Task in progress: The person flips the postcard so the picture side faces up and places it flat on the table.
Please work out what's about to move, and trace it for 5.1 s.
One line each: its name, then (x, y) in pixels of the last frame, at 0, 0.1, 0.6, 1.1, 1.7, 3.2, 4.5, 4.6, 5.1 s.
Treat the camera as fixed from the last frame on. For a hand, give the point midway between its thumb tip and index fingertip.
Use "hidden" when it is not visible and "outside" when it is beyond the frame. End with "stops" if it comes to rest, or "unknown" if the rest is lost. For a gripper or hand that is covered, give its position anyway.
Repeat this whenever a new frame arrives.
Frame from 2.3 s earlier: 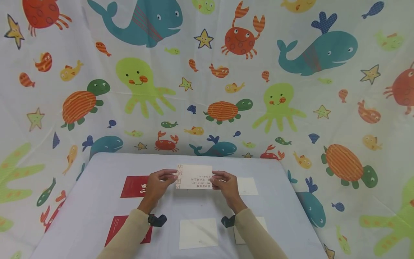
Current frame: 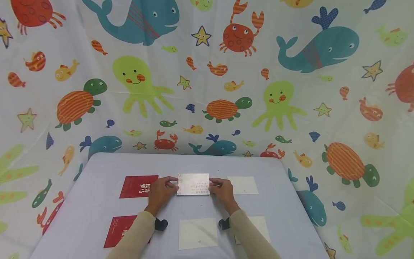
left hand: (173, 184) (173, 184) (173, 185) (173, 185) (173, 187) (178, 205) (176, 230) stops
right hand: (206, 185) (206, 185) (206, 187) (206, 187) (207, 186) (207, 202) (211, 227) (211, 228) (208, 229)

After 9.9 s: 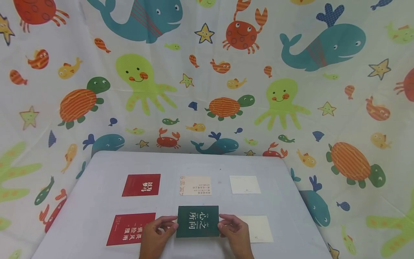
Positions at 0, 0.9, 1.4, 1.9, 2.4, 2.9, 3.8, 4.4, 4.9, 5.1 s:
left hand: (174, 221) (172, 226) (172, 226) (171, 227) (171, 227) (172, 228) (171, 227) (179, 221) (192, 218) (196, 219)
right hand: (215, 221) (212, 226) (212, 228) (211, 229) (210, 228) (210, 228) (212, 227) (215, 224) (221, 222) (224, 221)

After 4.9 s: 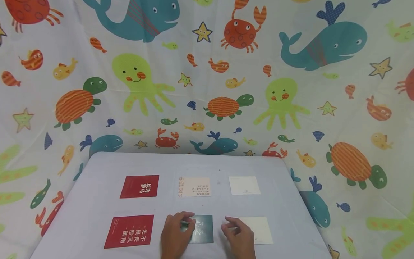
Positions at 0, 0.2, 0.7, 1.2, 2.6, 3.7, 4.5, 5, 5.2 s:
left hand: (191, 220) (195, 220) (207, 224) (215, 226) (228, 231) (230, 233) stops
right hand: (220, 224) (223, 223) (227, 222) (233, 222) (250, 225) (257, 230) (257, 231) (264, 228) (266, 228)

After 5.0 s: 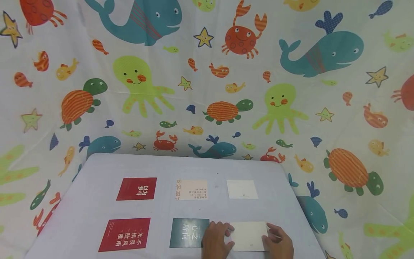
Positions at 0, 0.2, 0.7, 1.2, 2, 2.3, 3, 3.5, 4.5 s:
blue-bordered postcard with white back: (250, 236) (250, 236) (251, 236) (252, 236) (255, 234) (256, 234) (257, 234) (259, 235) (258, 230)
left hand: (230, 239) (230, 239) (230, 238) (232, 238) (233, 238) (235, 237) (236, 233) (236, 235) (234, 231)
right hand: (262, 233) (263, 232) (262, 232) (264, 233) (267, 231) (269, 232) stops

